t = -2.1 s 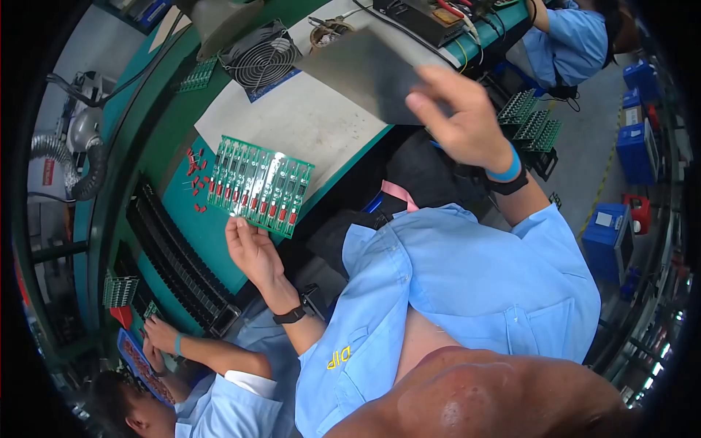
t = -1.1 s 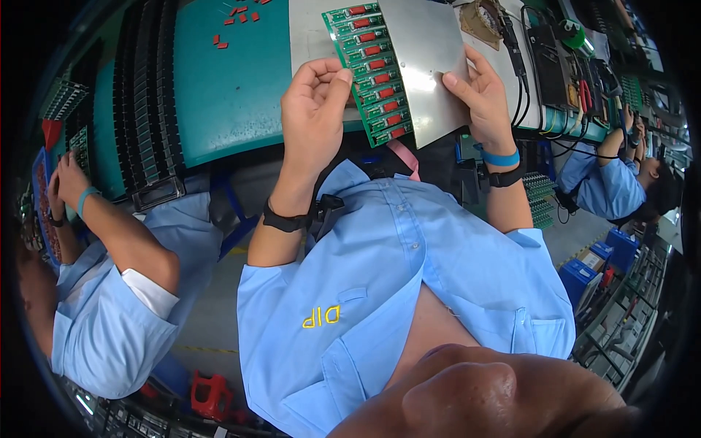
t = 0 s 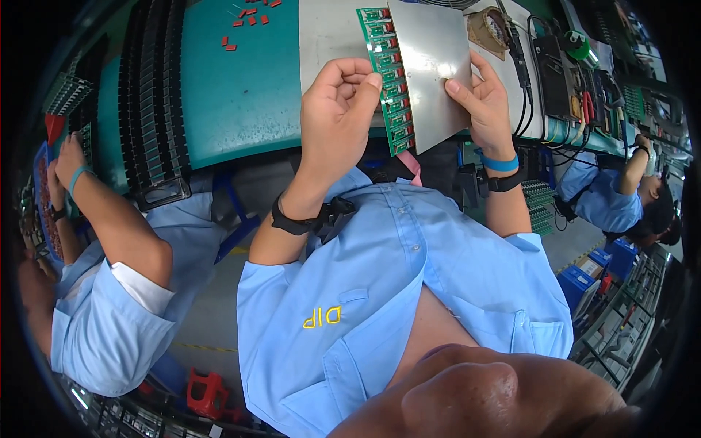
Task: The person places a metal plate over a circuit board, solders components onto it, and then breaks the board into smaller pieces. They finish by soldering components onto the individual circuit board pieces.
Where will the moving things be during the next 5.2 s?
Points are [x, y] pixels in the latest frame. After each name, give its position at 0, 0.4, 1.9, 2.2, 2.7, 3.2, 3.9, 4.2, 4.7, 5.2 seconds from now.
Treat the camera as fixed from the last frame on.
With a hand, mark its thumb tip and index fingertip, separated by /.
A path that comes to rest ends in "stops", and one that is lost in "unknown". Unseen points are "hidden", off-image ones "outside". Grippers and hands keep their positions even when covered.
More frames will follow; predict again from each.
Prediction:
green circuit board panel: [391, 82] [354, 79] [330, 97] [385, 85] [393, 89] [399, 89] [358, 77] [347, 74] [411, 71] [393, 96]
metal plate with orange backing: [433, 74] [409, 69] [397, 66] [450, 70] [428, 80] [435, 79] [411, 71] [413, 76] [430, 113] [383, 153]
left hand: [378, 77]/[374, 68] [391, 83]/[363, 57] [333, 60]/[329, 52] [355, 69]/[353, 59] [387, 64]/[388, 57] [391, 60]/[390, 54] [403, 75]/[381, 57] [394, 91]/[371, 68] [339, 16]/[383, 42] [371, 86]/[361, 68]
right hand: [446, 82]/[455, 48] [438, 93]/[460, 55] [422, 87]/[444, 49] [473, 87]/[480, 54] [447, 85]/[454, 52] [449, 86]/[455, 53] [440, 92]/[467, 51] [440, 109]/[451, 74] [464, 99]/[473, 93] [410, 148]/[415, 124]

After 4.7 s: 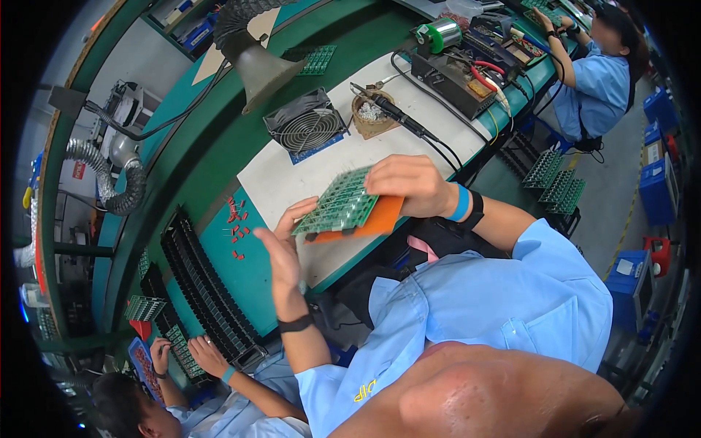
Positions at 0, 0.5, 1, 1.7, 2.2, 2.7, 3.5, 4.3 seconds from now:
green circuit board panel: [341, 204] [354, 218] [336, 208] stops
metal plate with orange backing: [372, 220] [377, 261] [350, 259] [337, 259] [365, 238] stops
black soldering iron: [396, 114] [396, 114] [396, 114] [396, 114] [402, 109] [428, 123] [415, 155] [415, 173]
left hand: [264, 225]/[307, 205] [326, 233]/[319, 220] [331, 228]/[306, 206] [323, 224]/[292, 195] [315, 255]/[278, 244] [320, 252]/[289, 239] [349, 206]/[326, 173] [355, 188]/[340, 167]
right hand: [377, 197]/[372, 192] [385, 248]/[372, 232] [369, 258]/[356, 238] [359, 254]/[348, 235] [428, 119]/[413, 115] [449, 134]/[448, 113] [415, 168]/[407, 150] [417, 190]/[404, 171]

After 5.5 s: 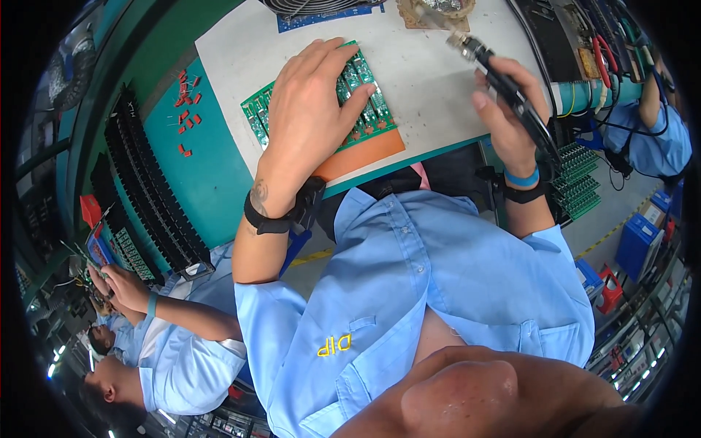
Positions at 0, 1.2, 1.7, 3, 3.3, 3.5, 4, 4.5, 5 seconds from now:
black soldering iron: [498, 82] [490, 66] [456, 122] hidden [451, 122] [446, 123] [432, 119] [433, 120] [427, 122]
left hand: [363, 89]/[350, 53] [364, 88]/[351, 51] [358, 90]/[342, 49] [355, 95]/[339, 54] [354, 94]/[338, 55] [351, 94]/[333, 53] [344, 102]/[327, 61] [346, 102]/[329, 62] [337, 103]/[318, 63]
right hand: [470, 93]/[478, 62] [467, 87]/[484, 50] [445, 139]/[443, 106] unknown

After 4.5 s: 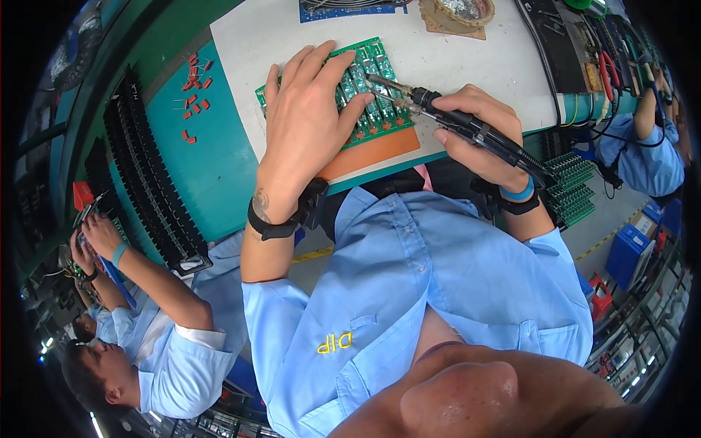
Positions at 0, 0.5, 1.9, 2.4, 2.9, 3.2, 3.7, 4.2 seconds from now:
black soldering iron: [453, 119] [449, 120] [434, 125] [444, 120] [462, 125] [468, 122] [500, 64] [497, 52]
left hand: [363, 98]/[350, 56] [354, 98]/[339, 56] [338, 104]/[326, 67] [346, 99]/[335, 66] [350, 101]/[338, 66] [351, 99]/[338, 63] [354, 96]/[339, 60] [281, 145]/[245, 123]
right hand: [446, 136]/[440, 104] [440, 136]/[434, 105] [424, 137]/[416, 108] [430, 134]/[423, 105] [451, 140]/[446, 108] [455, 139]/[451, 105] [503, 87]/[503, 55] [501, 65]/[497, 40]

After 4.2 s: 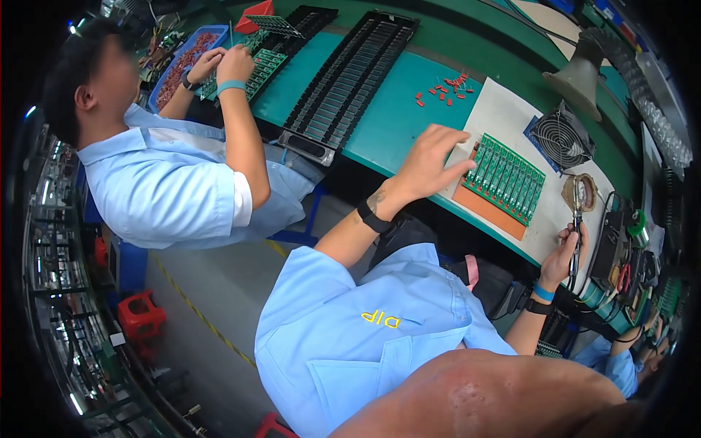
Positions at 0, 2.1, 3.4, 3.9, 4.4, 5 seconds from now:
left hand: [473, 167]/[472, 138] [452, 153]/[448, 143] stops

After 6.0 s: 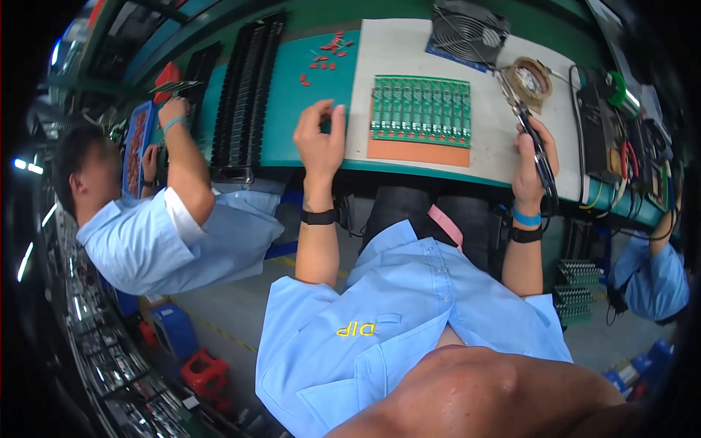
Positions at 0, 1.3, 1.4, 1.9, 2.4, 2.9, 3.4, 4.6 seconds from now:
black soldering iron: [532, 137] [537, 149] [537, 147] [525, 140] [561, 145] [549, 144] [489, 154] [476, 148]
left hand: [344, 107]/[334, 102] [353, 113]/[345, 102] [351, 114]/[343, 103] [344, 118]/[337, 105] [347, 117]/[337, 102] [352, 116]/[333, 94] [407, 116]/[410, 78] [414, 113]/[418, 85]
right hand: [526, 135]/[531, 118] [525, 138]/[533, 120] [527, 138]/[534, 119] [513, 140]/[524, 120] [556, 143]/[563, 124] [549, 145]/[553, 124] [475, 168]/[481, 138] [467, 159]/[469, 132]

